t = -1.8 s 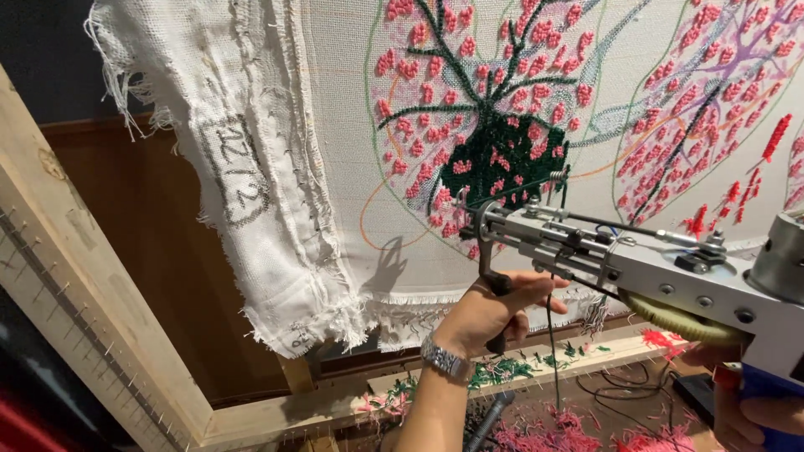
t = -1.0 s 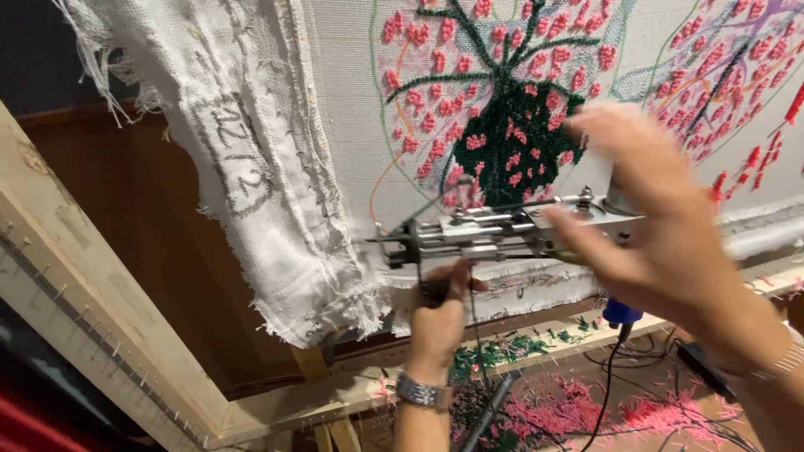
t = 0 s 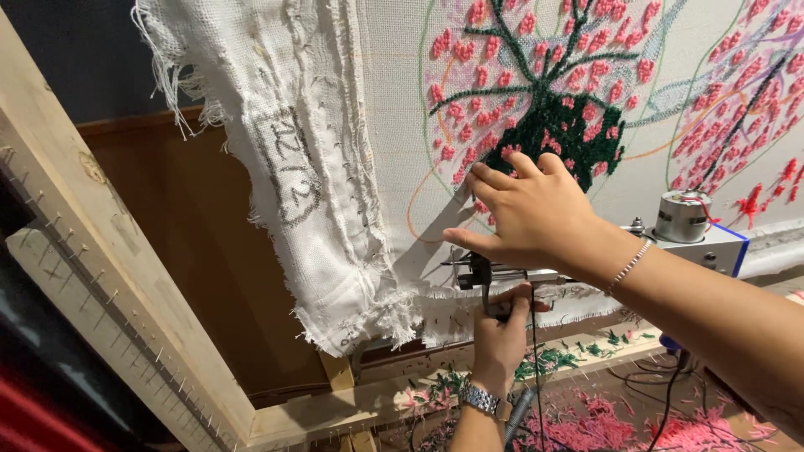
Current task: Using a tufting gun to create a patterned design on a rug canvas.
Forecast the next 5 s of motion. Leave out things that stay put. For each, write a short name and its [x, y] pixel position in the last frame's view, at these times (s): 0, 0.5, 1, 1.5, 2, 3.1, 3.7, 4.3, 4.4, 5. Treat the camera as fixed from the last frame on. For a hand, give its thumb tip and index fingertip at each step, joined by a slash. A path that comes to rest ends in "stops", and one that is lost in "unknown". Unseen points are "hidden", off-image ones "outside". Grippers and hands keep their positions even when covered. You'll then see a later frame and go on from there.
silver and blue tufting gun: [647, 251] [631, 249] [585, 235] [647, 242] [597, 221] [602, 208] [599, 210] [614, 222] [617, 220] [629, 223]
left hand: [527, 287]/[538, 293] [533, 286]/[546, 293] [517, 281]/[527, 282] [537, 282]/[547, 284] [518, 270]/[531, 265] [502, 267]/[516, 261] [497, 269]/[513, 262] [515, 275]/[522, 269] [521, 280]/[526, 274] [538, 290]/[537, 287]
right hand: [452, 240]/[476, 172] [445, 249]/[463, 178] [516, 260]/[506, 186] [468, 248]/[484, 185] [616, 215]/[634, 129] [679, 217]/[664, 218] [659, 245]/[656, 248] [658, 261]/[652, 264] [662, 262]/[654, 264] [681, 266]/[680, 272]

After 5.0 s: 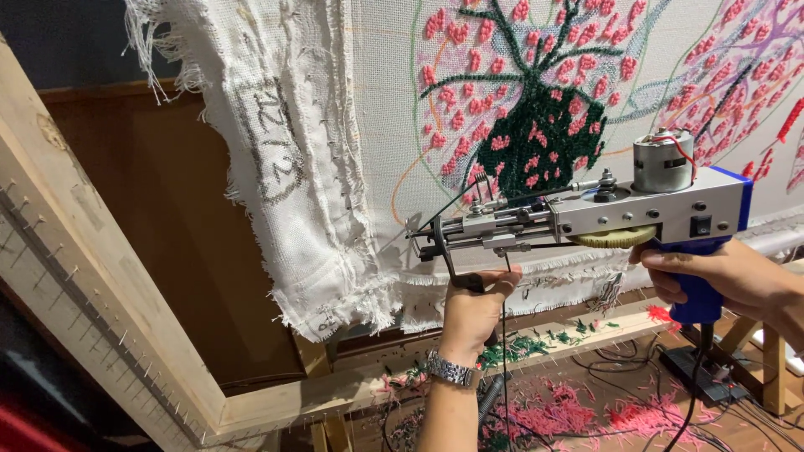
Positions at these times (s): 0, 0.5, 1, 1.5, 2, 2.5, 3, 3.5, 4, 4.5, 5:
silver and blue tufting gun: [603, 217] [628, 238] [722, 239] [688, 241] [655, 236] [619, 242] [621, 250] [595, 249] [604, 244] [613, 245] [615, 249]
left hand: [515, 280]/[515, 278] [531, 286]/[531, 281] [538, 268]/[550, 270] [531, 263]/[539, 299] [510, 255]/[519, 288] [490, 251]/[494, 278] [490, 247]/[495, 280] [481, 243]/[489, 274] [482, 240]/[485, 280] stops
right hand: [648, 259]/[646, 265] [693, 302]/[660, 291] [781, 347]/[744, 321] [745, 351]/[717, 319] [697, 336]/[682, 314] [646, 338]/[641, 320] [642, 350]/[623, 326] [624, 343]/[611, 318] [626, 353]/[619, 331] [634, 352]/[620, 328] [635, 357]/[618, 329]

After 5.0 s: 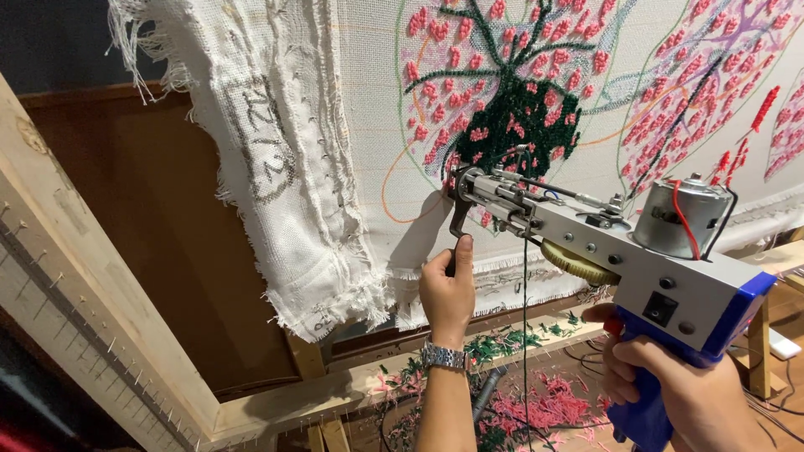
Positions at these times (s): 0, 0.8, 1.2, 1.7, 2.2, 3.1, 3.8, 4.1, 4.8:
silver and blue tufting gun: [594, 242] [538, 282] [537, 290] [540, 281] [544, 284] [549, 277] [620, 278] [650, 297] [672, 280]
left hand: [465, 240]/[465, 283] [428, 225]/[398, 221] [425, 220]/[397, 215] [424, 212]/[396, 204] [425, 211]/[394, 201] [428, 209]/[398, 200] [499, 262]/[481, 261] [549, 281]/[564, 283] [567, 302]/[571, 307]
right hand: [618, 349]/[601, 322] [537, 391]/[544, 368] [525, 392]/[527, 363] [532, 390]/[530, 360] [535, 385]/[536, 355] [552, 387]/[555, 356] [662, 406]/[652, 358] [699, 420]/[680, 364] [732, 405]/[689, 344]

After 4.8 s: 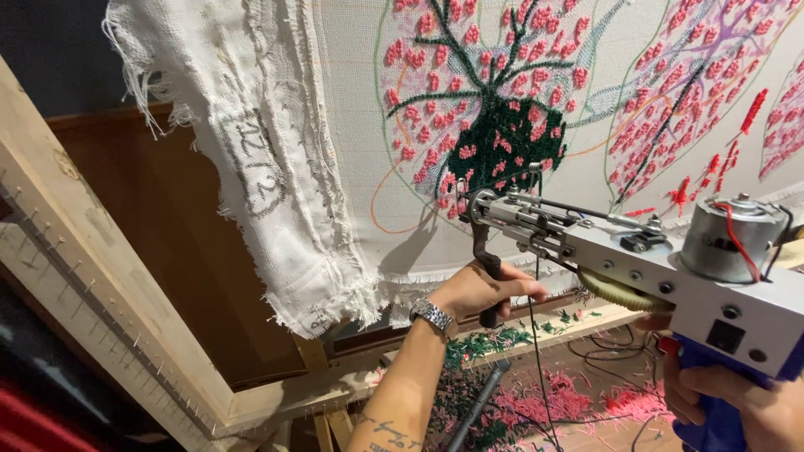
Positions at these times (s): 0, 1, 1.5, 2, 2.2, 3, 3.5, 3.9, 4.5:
silver and blue tufting gun: [634, 265] [627, 259] [605, 248] [603, 242] [581, 240] [564, 251] [536, 259] [549, 259] [540, 261]
left hand: [535, 287]/[541, 293] [536, 269]/[543, 271] [527, 261]/[532, 264] [524, 256]/[528, 261] [508, 244]/[508, 246] [491, 246]/[489, 244] [476, 235]/[465, 264] [454, 237]/[432, 256] [428, 216]/[402, 206]
right hand: [687, 382]/[655, 326] [673, 360]/[643, 305] [657, 351]/[635, 303] [650, 352]/[631, 311] [623, 343]/[615, 317] [589, 351]/[583, 326] [577, 353]/[585, 319] [570, 355]/[573, 334] [554, 352]/[551, 338]

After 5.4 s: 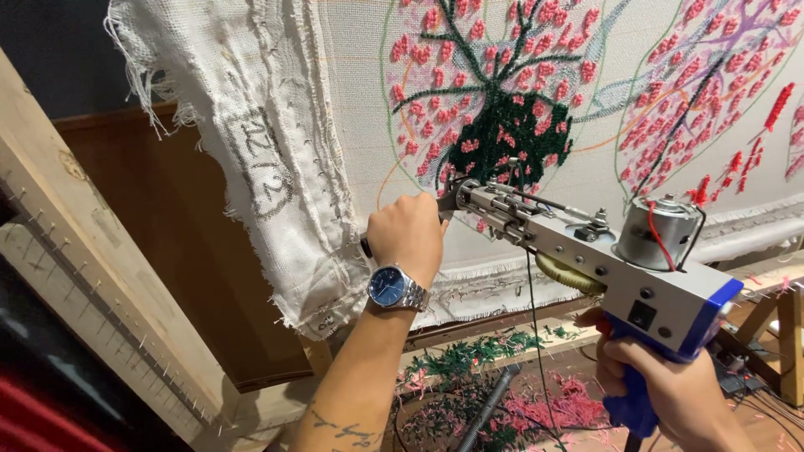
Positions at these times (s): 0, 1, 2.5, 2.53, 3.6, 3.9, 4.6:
silver and blue tufting gun: [580, 252] [602, 239] [633, 247] [639, 250] [672, 243] [668, 242] [650, 238]
left hand: [447, 223]/[426, 222] [448, 229]/[441, 236] [496, 250]/[463, 256] [501, 253]/[472, 261] [579, 279]/[586, 278] [580, 287]/[573, 290] [556, 298]/[544, 297]
right hand: [613, 346]/[601, 327] [641, 329]/[623, 306] [675, 345]/[656, 311] [681, 343]/[662, 311] [730, 332]/[707, 330] [734, 336]/[679, 296] [714, 324]/[675, 294]

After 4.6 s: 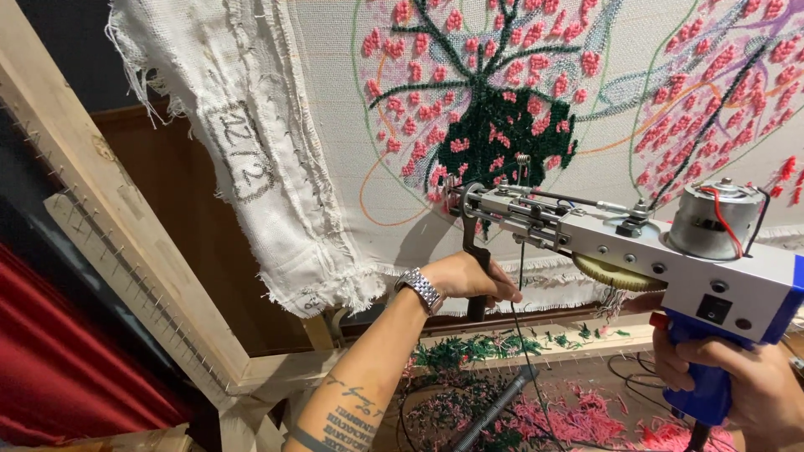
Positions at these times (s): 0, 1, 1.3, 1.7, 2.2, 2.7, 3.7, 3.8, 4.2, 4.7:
silver and blue tufting gun: [628, 247] [580, 232] [593, 228] [586, 231] [580, 227] [575, 230] [635, 228] [642, 230] [627, 234] [607, 237]
left hand: [517, 302]/[511, 300] [479, 237]/[450, 266] [480, 243]/[456, 269] [475, 241]/[455, 265] [470, 239]/[453, 261] [466, 230]/[448, 246] [511, 249]/[538, 220] [517, 254]/[544, 229] [539, 264]/[553, 253] [533, 274]/[533, 275]
right hand: [685, 352]/[653, 313] [625, 324]/[608, 302] [649, 327]/[625, 306] [640, 318]/[617, 302] [630, 325]/[609, 303] [620, 332]/[600, 304] [702, 354]/[656, 296] [705, 350]/[666, 300] [700, 351]/[659, 303] [682, 346]/[643, 302]

